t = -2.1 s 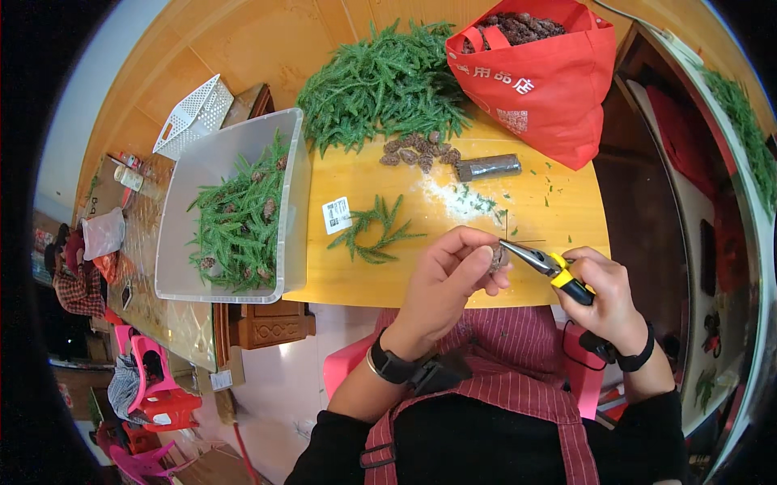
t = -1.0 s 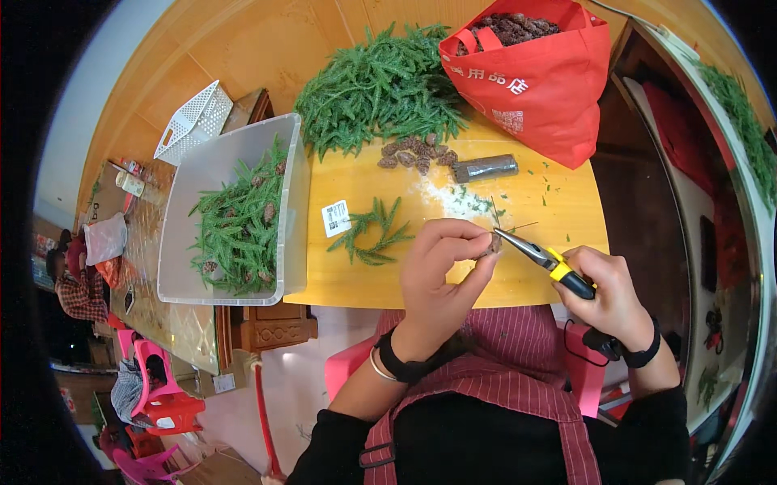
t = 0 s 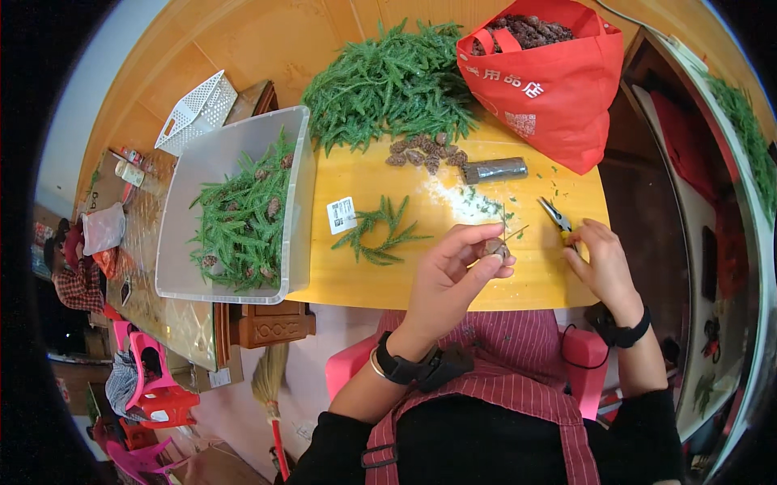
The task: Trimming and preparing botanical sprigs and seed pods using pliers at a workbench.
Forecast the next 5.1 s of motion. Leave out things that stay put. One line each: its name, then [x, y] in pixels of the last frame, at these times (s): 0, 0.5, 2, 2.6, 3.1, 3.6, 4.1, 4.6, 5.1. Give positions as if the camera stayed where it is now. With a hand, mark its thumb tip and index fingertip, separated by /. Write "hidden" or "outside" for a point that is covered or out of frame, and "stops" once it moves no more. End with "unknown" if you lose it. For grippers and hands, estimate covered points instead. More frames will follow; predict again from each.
yellow and black needle-nose pliers: [565, 226] [581, 230] stops
small wired pine cone: [494, 250] [495, 258] [517, 264] [511, 271] [510, 265] [525, 261] [517, 269] [511, 255] [508, 250]
small green sprig wreath: [376, 234] [376, 234] [477, 245] [479, 243] [478, 243] [484, 255] [487, 251] stops
left hand: [493, 262]/[496, 227] [486, 275]/[472, 240] [479, 240]/[477, 204] [474, 226]/[468, 209] [474, 233]/[466, 227] [477, 249]/[470, 241] [477, 241]/[472, 230] [485, 246]/[483, 232] [487, 244]/[485, 233]
right hand: [572, 257]/[579, 243] [508, 250]/[502, 245] [516, 250]/[515, 249] [515, 284]/[519, 266] [507, 281]/[513, 253] [520, 276]/[525, 250] [516, 281]/[525, 261] [508, 267]/[527, 244] [505, 260]/[526, 246]

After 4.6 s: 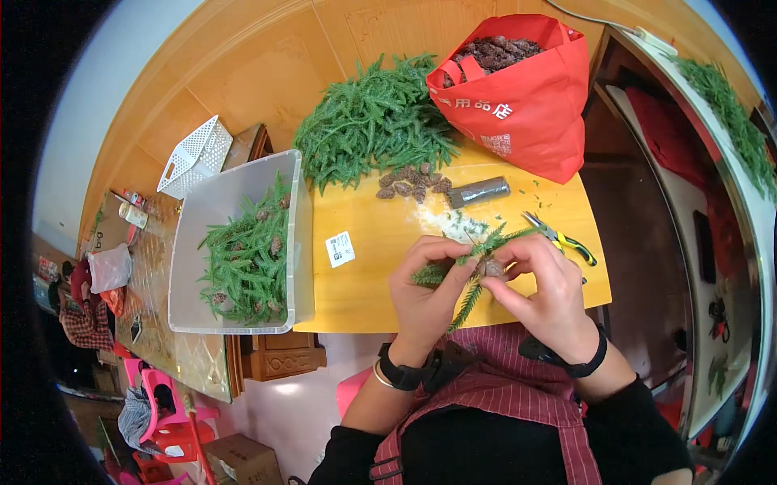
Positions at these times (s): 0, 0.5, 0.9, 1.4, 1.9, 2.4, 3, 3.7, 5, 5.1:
yellow and black needle-nose pliers: [556, 239] [556, 239] [556, 239] [556, 239] [556, 239] [556, 239] [556, 239] [554, 241] [547, 297] [547, 296]
small wired pine cone: [492, 269] [489, 265] [485, 265] [488, 272] [493, 307] hidden hidden [480, 307] [467, 349] [467, 349]
small green sprig wreath: [469, 268] [468, 267] [466, 268] [470, 279] [476, 307] [477, 319] [482, 310] [475, 300] [474, 341] [474, 341]
left hand: [468, 264]/[464, 251] [469, 262]/[466, 252] [465, 261]/[461, 249] [478, 282]/[465, 260] [482, 310]/[480, 295] [485, 326]/[492, 311] [493, 313]/[495, 295] [476, 304]/[461, 282] [464, 343]/[467, 312] [464, 343]/[467, 311]
right hand: [491, 281]/[505, 257] [488, 274]/[505, 259] [483, 276]/[502, 261] [487, 287]/[504, 263] [508, 303]/[494, 270] [510, 319]/[502, 293] [505, 293]/[516, 283] [562, 267]/[568, 242] [561, 303]/[574, 294] [562, 301]/[575, 293]

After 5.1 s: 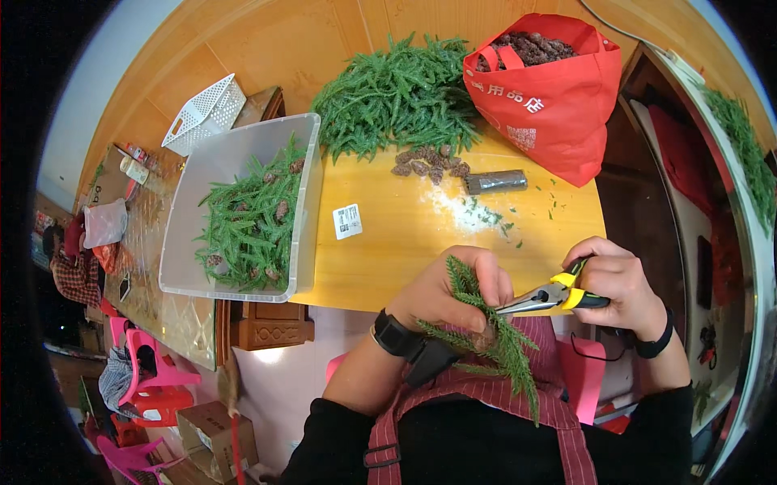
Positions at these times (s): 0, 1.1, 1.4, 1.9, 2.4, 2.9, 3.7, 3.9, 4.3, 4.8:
yellow and black needle-nose pliers: [559, 295] [566, 268] [558, 277] [556, 275] [558, 255] [550, 272] [552, 271] [550, 276] [550, 265] [550, 274]
small wired pine cone: [482, 338] [487, 305] [482, 319] [484, 309] [480, 311] [475, 314] stops
small green sprig wreath: [490, 331] [488, 301] [488, 314] [487, 304] [481, 270] [482, 310] [481, 309] [480, 320] [475, 276] [482, 315]
left hand: [481, 331]/[485, 299] [486, 299]/[475, 270] [484, 306]/[479, 276] [486, 296]/[477, 268] [487, 274]/[481, 253] [478, 300]/[469, 275] [478, 305]/[468, 276] [479, 307]/[470, 281] [480, 272]/[477, 262] [477, 302]/[471, 278]
right hand: [573, 301]/[587, 295] [579, 304]/[587, 284] [571, 299]/[583, 284] [569, 297]/[582, 286] [572, 286]/[581, 275] [561, 295]/[576, 282] [562, 298]/[577, 284] [563, 302]/[575, 285] [568, 300]/[581, 288] [560, 300]/[572, 283]

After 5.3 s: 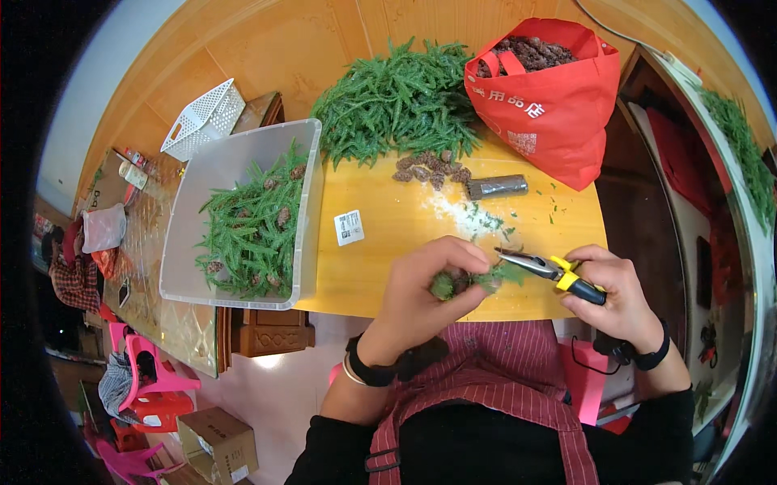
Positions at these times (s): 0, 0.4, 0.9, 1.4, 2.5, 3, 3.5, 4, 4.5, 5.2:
yellow and black needle-nose pliers: [556, 272] [552, 280] [559, 272] [556, 284] [560, 286] [557, 278] [555, 289] [559, 280] [567, 273] [560, 280]
small wired pine cone: [483, 326] [484, 327] [484, 329] [483, 330] [483, 327] [483, 312] [479, 333] [485, 319] [490, 297] [489, 302]
small green sprig wreath: [474, 280] [490, 322] [478, 284] [490, 328] [492, 326] [490, 305] [487, 332] [485, 308] [482, 289] [482, 294]
left hand: [484, 289]/[481, 270] [484, 314]/[492, 278] [492, 282]/[491, 264] [481, 313]/[495, 285] [482, 314]/[496, 285] [484, 305]/[490, 278] [478, 314]/[495, 277] [487, 309]/[494, 283] [487, 295]/[489, 270] [489, 292]/[491, 273]

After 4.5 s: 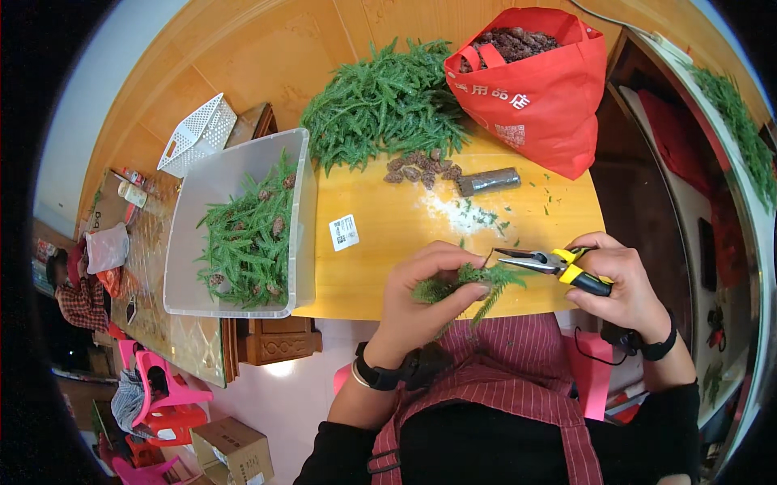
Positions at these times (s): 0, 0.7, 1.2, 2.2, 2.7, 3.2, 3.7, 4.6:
yellow and black needle-nose pliers: [561, 264] [555, 272] [554, 275] [559, 297] [570, 319] [580, 301] [563, 278] [572, 289]
small green sprig wreath: [472, 286] [472, 291] [471, 290] [473, 278] [487, 291] [469, 279] [461, 283] [472, 285]
left hand: [477, 292]/[478, 266] [479, 289]/[479, 270] [477, 293]/[474, 279] [478, 294]/[483, 270] [485, 321]/[493, 307] [478, 295]/[471, 274] [484, 299]/[478, 280] [487, 302]/[486, 291]
right hand: [571, 302]/[582, 284] [568, 302]/[585, 290] [569, 298]/[588, 290] [577, 323]/[595, 305] [590, 329]/[590, 336] [604, 340]/[601, 319] [583, 304]/[597, 287] [586, 304]/[610, 289]

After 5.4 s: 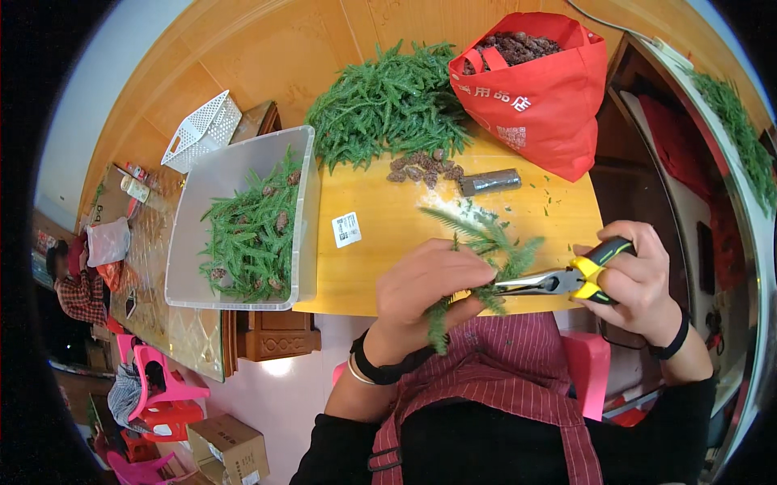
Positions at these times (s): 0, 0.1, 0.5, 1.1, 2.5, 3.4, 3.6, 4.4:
yellow and black needle-nose pliers: [573, 280] [577, 279] [578, 279] [577, 281] [592, 281] [567, 277] [567, 273] [560, 273]
small green sprig wreath: [480, 272] [482, 272] [486, 274] [489, 277] [491, 268] [482, 275] [472, 276] [494, 297]
left hand: [490, 296]/[486, 278] [490, 301]/[484, 282] [488, 306]/[485, 292] [490, 302]/[491, 293] [492, 302]/[493, 295] [495, 292]/[491, 285] [491, 289]/[487, 276] [498, 306]/[496, 269]
right hand: [584, 296]/[603, 280] [590, 289]/[602, 270] [595, 285]/[607, 267] [595, 289]/[609, 274] [604, 286]/[620, 272] [575, 305]/[602, 285] [575, 304]/[601, 287] [578, 319]/[596, 299]

